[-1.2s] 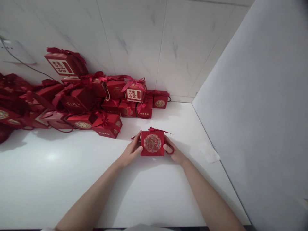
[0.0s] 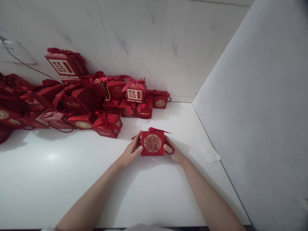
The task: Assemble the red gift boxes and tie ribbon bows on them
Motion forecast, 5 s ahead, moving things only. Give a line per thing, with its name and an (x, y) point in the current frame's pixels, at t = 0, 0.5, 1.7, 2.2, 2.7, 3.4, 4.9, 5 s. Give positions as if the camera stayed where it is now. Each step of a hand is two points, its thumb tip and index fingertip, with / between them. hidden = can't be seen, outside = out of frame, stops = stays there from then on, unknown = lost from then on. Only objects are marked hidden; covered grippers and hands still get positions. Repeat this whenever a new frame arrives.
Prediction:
right hand: (163, 144)/(158, 133) (163, 143)/(163, 129) (161, 144)/(160, 131) stops

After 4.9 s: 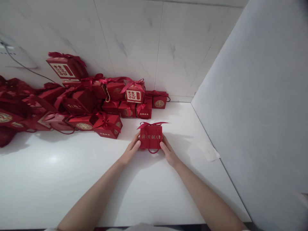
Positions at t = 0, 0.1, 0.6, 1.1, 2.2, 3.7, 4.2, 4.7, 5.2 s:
left hand: (140, 140)/(143, 131) (140, 140)/(143, 131) (140, 140)/(142, 131) (139, 140)/(142, 131) (137, 141)/(143, 134) (135, 139)/(147, 145) (135, 138)/(149, 155) stops
right hand: (161, 142)/(159, 130) (161, 142)/(159, 130) (161, 142)/(159, 130) (161, 142)/(159, 130) (152, 152)/(159, 133) (154, 150)/(164, 133) (149, 159)/(171, 134) (151, 157)/(171, 132) (152, 156)/(170, 132)

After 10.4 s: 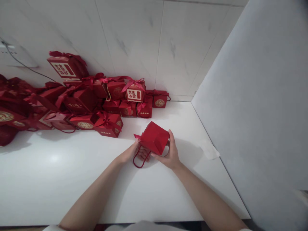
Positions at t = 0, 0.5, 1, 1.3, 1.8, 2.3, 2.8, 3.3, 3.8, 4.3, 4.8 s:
small red gift box with gold emblem, ribbon bow and cord handles: (154, 139) (154, 139) (147, 133) (144, 133) (151, 134) (152, 137) (154, 138) (157, 146) (161, 148) (158, 137) (155, 144)
right hand: (153, 155)/(170, 131) (152, 155)/(170, 131) (154, 149)/(165, 132) (159, 144)/(161, 131) (164, 140)/(161, 133) (166, 141)/(164, 135) (169, 139)/(171, 138) (176, 132)/(172, 134) (181, 131)/(178, 126) (194, 127)/(191, 132) (183, 130)/(180, 135)

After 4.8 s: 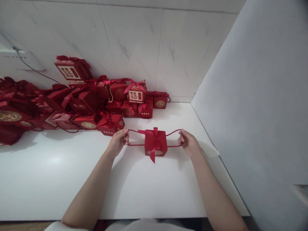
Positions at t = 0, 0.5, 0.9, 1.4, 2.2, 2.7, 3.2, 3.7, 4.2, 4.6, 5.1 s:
small red gift box with gold emblem, ribbon bow and cord handles: (156, 143) (153, 143) (152, 140) (151, 146) (150, 146) (151, 146) (151, 146) (150, 146) (152, 138) (154, 141) (154, 141)
left hand: (128, 130)/(128, 133) (146, 148)/(148, 135) (144, 156)/(146, 136) (148, 156)/(145, 135) (147, 152)/(143, 134) (146, 154)/(144, 132) (147, 155)/(144, 133) (146, 153)/(144, 133) (140, 143)/(140, 128) (126, 134)/(128, 127) (27, 166)/outside
right hand: (183, 129)/(180, 134) (163, 148)/(160, 135) (158, 151)/(160, 134) (158, 156)/(159, 146) (158, 160)/(160, 133) (158, 159)/(160, 132) (158, 158)/(160, 132) (158, 158)/(160, 132) (168, 144)/(167, 133) (173, 134)/(168, 127) (166, 139)/(158, 139)

